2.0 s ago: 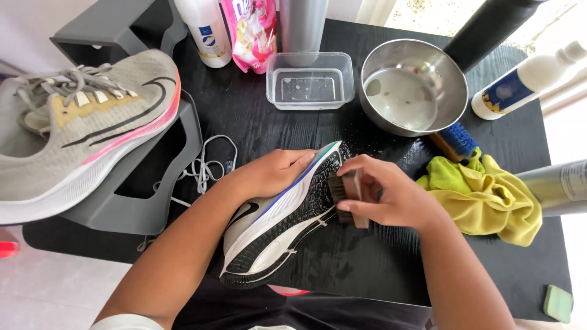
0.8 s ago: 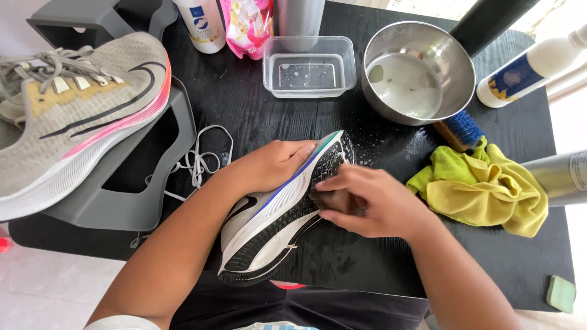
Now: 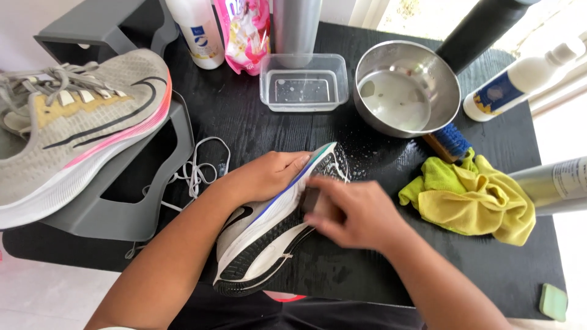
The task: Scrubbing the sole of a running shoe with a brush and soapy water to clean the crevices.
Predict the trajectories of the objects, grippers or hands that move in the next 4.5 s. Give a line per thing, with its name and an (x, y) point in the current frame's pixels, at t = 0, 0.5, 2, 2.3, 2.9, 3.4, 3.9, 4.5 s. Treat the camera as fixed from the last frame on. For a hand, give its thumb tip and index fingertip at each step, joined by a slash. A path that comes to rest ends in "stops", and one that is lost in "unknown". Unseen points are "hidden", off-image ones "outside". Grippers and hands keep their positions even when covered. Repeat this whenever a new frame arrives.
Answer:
wooden brush with dark bristles: (319, 205) (338, 173) (361, 152) (351, 161) (358, 171) (325, 193) (328, 189) (351, 163)
right hand: (310, 221)/(310, 187) (328, 189)/(336, 158) (351, 160)/(360, 130) (347, 160)/(349, 135) (356, 158)/(352, 140) (319, 209)/(324, 179) (320, 204)/(321, 171) (344, 178)/(350, 147)

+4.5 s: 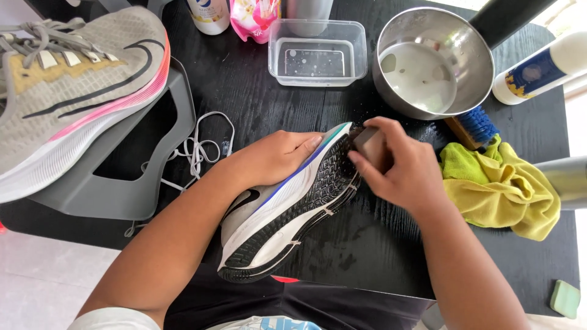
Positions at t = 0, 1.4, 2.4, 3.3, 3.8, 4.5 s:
wooden brush with dark bristles: (367, 147) (377, 136) (347, 178) (375, 146) (378, 151) (355, 154)
left hand: (316, 136)/(334, 131) (316, 136)/(334, 131) (315, 137)/(333, 132) (321, 139)/(343, 138) (323, 143)/(344, 140) (309, 130)/(325, 132)
right hand: (358, 163)/(366, 128) (366, 148)/(375, 114) (335, 195)/(337, 158) (377, 129)/(375, 105) (375, 134)/(376, 117) (348, 156)/(356, 124)

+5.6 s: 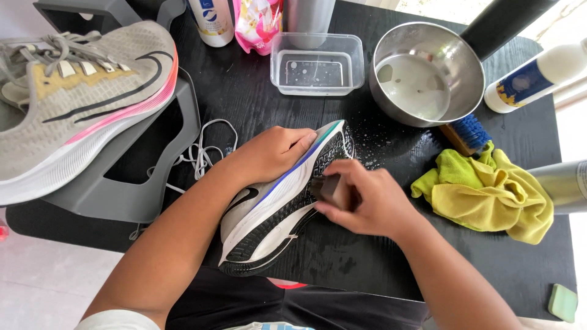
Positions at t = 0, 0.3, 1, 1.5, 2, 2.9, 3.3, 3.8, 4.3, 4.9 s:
gray running shoe with blue-teal stripe: (281, 200) (284, 200) (286, 205) stops
wooden brush with dark bristles: (330, 190) (350, 168) (358, 154) (376, 143) (380, 157) (371, 155) (370, 161) (361, 154) (371, 145) (341, 192)
left hand: (312, 134)/(325, 142) (312, 133)/(309, 155) (315, 142)/(319, 155) (315, 147)/(330, 147) (322, 155)/(337, 149) (317, 147)/(332, 148) (318, 147)/(333, 148) (315, 145)/(329, 148) (317, 143)/(311, 164) (317, 145)/(315, 164)
right hand: (322, 207)/(327, 173) (335, 179)/(351, 145) (342, 161)/(352, 135) (369, 144)/(372, 119) (377, 135)/(369, 125) (369, 143)/(372, 121) (363, 151)/(365, 124) (354, 158)/(354, 129) (360, 150)/(367, 120) (331, 208)/(352, 218)

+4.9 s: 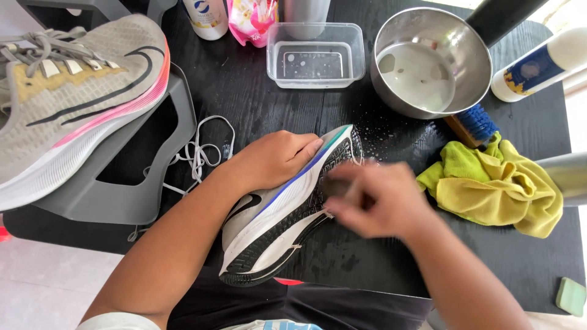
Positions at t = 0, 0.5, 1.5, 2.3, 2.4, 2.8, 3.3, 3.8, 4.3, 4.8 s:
wooden brush with dark bristles: (343, 189) (335, 213) (366, 147) (353, 164) (380, 138) (377, 152) (381, 151) (385, 137) (398, 175) (405, 212)
left hand: (318, 140)/(315, 160) (315, 140)/(324, 151) (313, 139)/(326, 144) (318, 140)/(319, 158) (317, 140)/(318, 160) (324, 147)/(317, 171) (321, 144)/(319, 166) (318, 140)/(315, 165) (317, 139)/(316, 164) (315, 142)/(320, 161)
right hand: (332, 205)/(354, 215) (323, 228)/(319, 200) (349, 155)/(368, 151) (337, 167)/(346, 154) (363, 144)/(368, 119) (372, 128)/(369, 118) (375, 134)/(377, 118) (372, 138)/(384, 107) (382, 183)/(411, 162) (389, 219)/(421, 209)

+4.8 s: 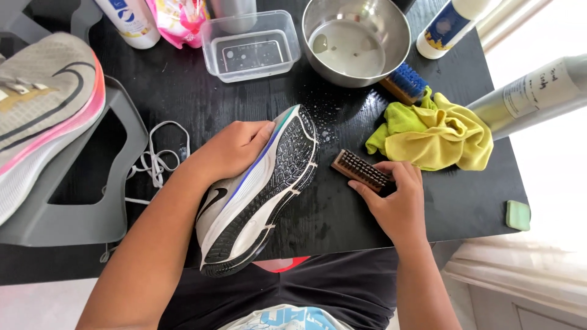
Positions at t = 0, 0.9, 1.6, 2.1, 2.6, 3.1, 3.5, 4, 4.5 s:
gray running shoe with blue-teal stripe: (257, 191) (259, 189) (258, 189) (256, 191) (241, 176) (250, 171) (258, 176) (289, 200) (254, 214)
yellow cloth: (442, 136) (464, 133) (441, 152) (439, 136) (439, 136) (439, 136) (429, 123) (423, 137) (298, 171)
lime green cloth: (399, 124) (399, 124) (409, 112) (344, 112) (307, 88) (328, 118) (353, 113) stops
left hand: (267, 126)/(278, 144) (275, 125)/(262, 154) (275, 125)/(268, 152) (265, 123)/(271, 148) (244, 104)/(271, 125) (248, 107)/(277, 116) (262, 118)/(278, 141) (300, 147)/(304, 173) (271, 116)/(267, 134)
right hand: (351, 183)/(377, 168) (476, 151)/(484, 135) (459, 101)/(459, 71) (340, 139)/(339, 110) (303, 141)/(289, 124) (351, 130)/(356, 115) (425, 125)/(445, 103) (454, 152)/(475, 148) (280, 217)/(270, 184)

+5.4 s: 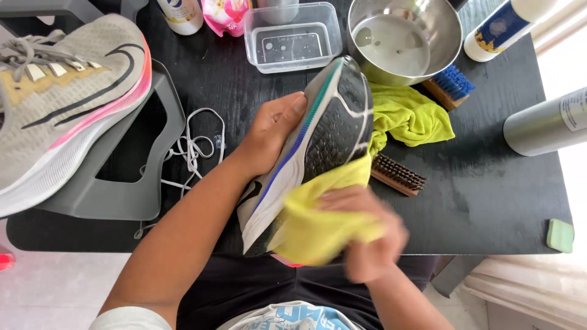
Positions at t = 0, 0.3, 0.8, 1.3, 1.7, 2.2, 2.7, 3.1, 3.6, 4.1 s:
gray running shoe with blue-teal stripe: (307, 154) (319, 197) (317, 131) (310, 190) (290, 201) (309, 170) (274, 207) (308, 141) (276, 102) (265, 101)
yellow cloth: (323, 215) (468, 126) (324, 174) (483, 146) (370, 136) (426, 196) (334, 138) (485, 166) (491, 151) (491, 151)
left hand: (303, 100)/(303, 127) (334, 154)/(311, 171) (301, 105)/(307, 120) (330, 132)/(334, 155) (321, 131)/(332, 151) (305, 118)/(304, 141) (307, 113)/(320, 130) (285, 89)/(295, 111) (227, 86)/(239, 100) (209, 84)/(232, 96)
right hand: (361, 234)/(328, 215) (474, 151)/(478, 129) (311, 218)/(297, 198) (522, 165)/(515, 114) (368, 179)/(371, 142) (347, 245)/(351, 233) (325, 197)/(325, 171) (522, 179)/(544, 170) (430, 166)/(451, 149) (366, 127)/(377, 108)

